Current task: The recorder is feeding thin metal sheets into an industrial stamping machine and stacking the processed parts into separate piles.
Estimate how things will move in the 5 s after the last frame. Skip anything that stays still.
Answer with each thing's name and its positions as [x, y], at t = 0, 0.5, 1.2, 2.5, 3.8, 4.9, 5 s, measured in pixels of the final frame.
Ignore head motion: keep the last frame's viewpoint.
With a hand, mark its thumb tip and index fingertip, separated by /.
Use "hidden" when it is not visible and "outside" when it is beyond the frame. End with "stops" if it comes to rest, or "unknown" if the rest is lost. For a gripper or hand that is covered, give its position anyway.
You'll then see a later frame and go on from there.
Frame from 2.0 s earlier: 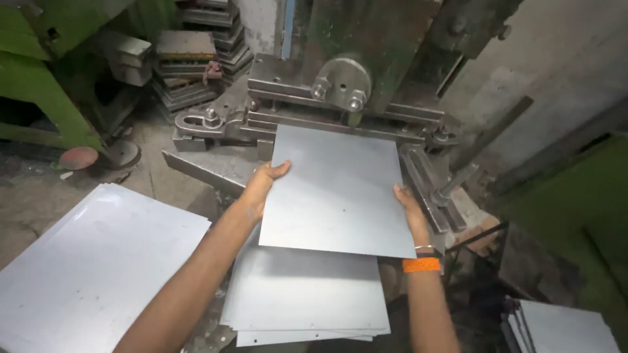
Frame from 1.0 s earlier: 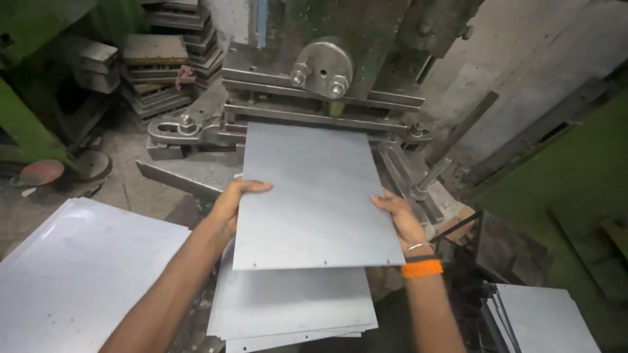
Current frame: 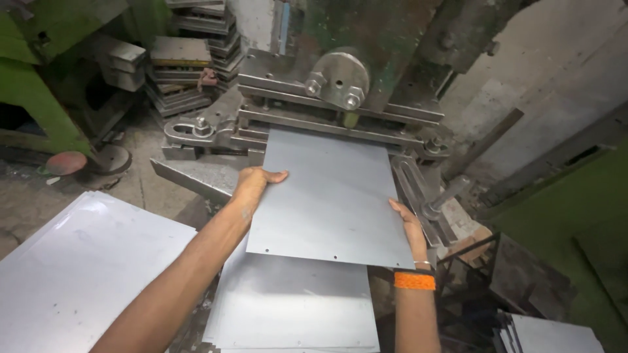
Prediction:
thin grey metal sheet: [329, 194] [326, 199] [294, 255] [301, 303] stops
thin grey metal sheet: [74, 279] [74, 279] [74, 279] [303, 222] [328, 193] [309, 292] [314, 267]
left hand: [285, 180]/[278, 173] [288, 180]/[280, 173] [277, 239]/[240, 196] [250, 208]/[253, 198] [284, 178]/[278, 162] [262, 282]/[278, 257] [263, 266]/[267, 245]
right hand: [392, 220]/[387, 203] [394, 211]/[387, 199] [358, 262]/[387, 228] [357, 229]/[365, 214] [388, 224]/[389, 204] [302, 247]/[327, 194] [356, 246]/[382, 208]

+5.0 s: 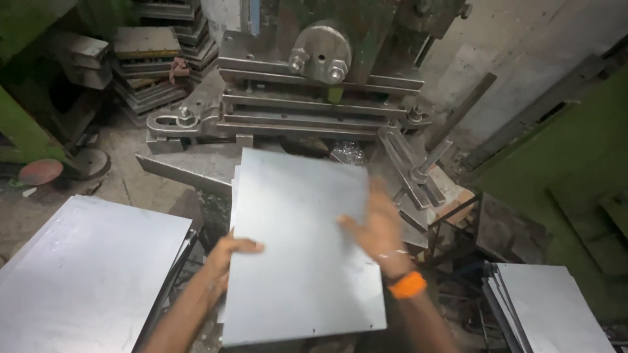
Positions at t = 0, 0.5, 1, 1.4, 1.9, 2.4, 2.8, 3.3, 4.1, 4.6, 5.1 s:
thin grey metal sheet: [304, 243] [323, 177] [317, 173] [314, 171] [315, 174] [290, 234] [293, 258] stops
thin grey metal sheet: [83, 279] [83, 279] [83, 279] [83, 279] [83, 279] [83, 279] [83, 279] [99, 315] [318, 181] [320, 167] [321, 170]
left hand: [255, 249]/[257, 229] [271, 157]/[264, 150] [268, 155]/[263, 148] [265, 153]/[259, 147] [268, 155]/[265, 147] [265, 217]/[229, 183] [181, 185]/[148, 171] [149, 300]/[119, 280] [271, 177]/[260, 154] [276, 163]/[266, 143] [271, 165]/[261, 146]
right hand: [343, 221]/[365, 182] [389, 188]/[386, 179] [385, 189]/[382, 180] [380, 197]/[377, 182] [383, 184]/[380, 175] [350, 235]/[383, 206] [213, 269]/[225, 239] [161, 345]/[161, 322] [376, 184]/[375, 180] [384, 179]/[380, 173] [379, 190]/[377, 174]

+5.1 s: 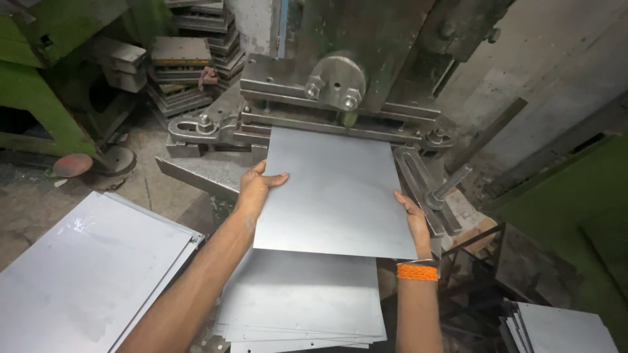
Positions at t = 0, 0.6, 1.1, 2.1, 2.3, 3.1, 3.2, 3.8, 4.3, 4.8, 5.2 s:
thin grey metal sheet: [334, 191] [330, 198] [310, 290] [336, 190] [336, 189] [340, 188] [339, 188] [309, 243] [320, 240] stops
left hand: [284, 182]/[275, 162] [257, 180]/[276, 178] [251, 267]/[262, 250] [290, 178]/[284, 166] [290, 179]/[285, 165] [297, 174]/[289, 161] [297, 172]/[291, 161] [268, 236]/[231, 201] [142, 223]/[108, 198] [189, 261]/[165, 240] [195, 247]/[168, 228]
right hand: [394, 212]/[393, 195] [390, 207]/[393, 198] [289, 245]/[289, 197] [403, 205]/[397, 196] [401, 206]/[395, 196] [402, 193]/[398, 187] [404, 191]/[402, 186] [353, 258]/[372, 211] [159, 329]/[186, 295] [175, 325]/[188, 287] [176, 322]/[188, 280]

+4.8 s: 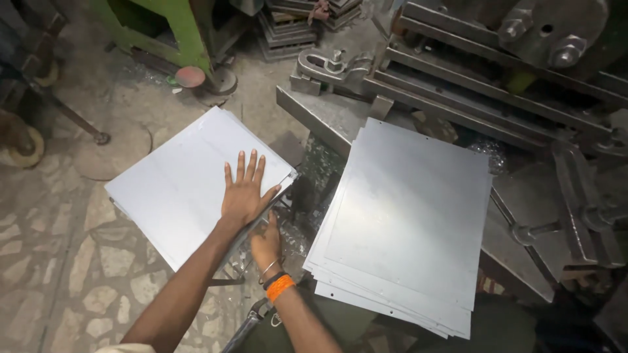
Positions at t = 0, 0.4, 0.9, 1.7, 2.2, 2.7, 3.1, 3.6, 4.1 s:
thin grey metal sheet: [196, 181] [196, 181] [200, 179] [208, 182] [279, 189] [487, 178] [477, 163] [467, 164] [454, 171]
left hand: [280, 187]/[263, 159] [288, 175]/[267, 150] [297, 162]/[293, 154] [221, 175]/[198, 157] [229, 170]/[211, 159] [412, 144]/[402, 137] [408, 135]/[400, 126] [408, 135]/[399, 124] [390, 134]/[385, 127]
right hand: [254, 237]/[270, 209] [258, 235]/[275, 203] [253, 240]/[261, 201] [238, 253]/[259, 230] [312, 205]/[337, 181] [523, 214]/[525, 197] [525, 202]/[525, 194] [528, 201]/[521, 199] [522, 203]/[524, 193]

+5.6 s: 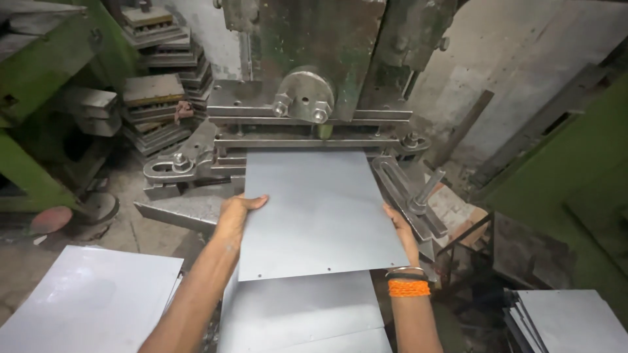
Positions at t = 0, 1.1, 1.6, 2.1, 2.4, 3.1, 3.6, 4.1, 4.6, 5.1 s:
thin grey metal sheet: [316, 211] [324, 216] [297, 282] [306, 279] stops
thin grey metal sheet: [83, 306] [83, 306] [83, 306] [83, 306] [83, 306] outside outside [131, 342] [305, 226] [314, 215]
left hand: [265, 203]/[257, 192] [270, 202]/[269, 193] [265, 275]/[221, 235] [162, 218]/[128, 203] [185, 308]/[165, 279] [191, 288]/[185, 276] [125, 323]/[92, 306] [100, 320]/[72, 316] [260, 211]/[251, 202] [266, 200]/[258, 187]
right hand: [390, 208]/[386, 204] [395, 217]/[390, 211] [357, 279]/[386, 240] outside/[162, 314] outside outside outside [193, 318]/[199, 293] [373, 220]/[372, 213] [376, 213]/[371, 206]

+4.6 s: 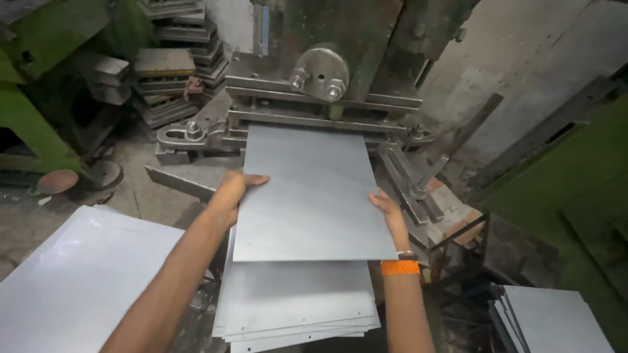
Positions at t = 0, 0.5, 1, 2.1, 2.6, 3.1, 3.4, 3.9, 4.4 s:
thin grey metal sheet: [310, 193] [318, 186] [313, 187] [296, 276] [290, 245] [306, 230] [306, 201] [318, 187] [319, 189]
left hand: [266, 179]/[257, 170] [272, 170]/[264, 157] [268, 169]/[261, 157] [214, 210]/[257, 214] [228, 239]/[245, 231] [225, 215]/[240, 210] [257, 191]/[259, 181] [276, 175]/[268, 167] [275, 179]/[268, 171]
right hand: [373, 198]/[372, 192] [376, 192]/[372, 186] [373, 201]/[369, 189] [288, 217]/[281, 183] [341, 231]/[361, 202] [360, 221]/[365, 208] [360, 201]/[361, 186] [378, 195]/[373, 185] [380, 189]/[376, 186]

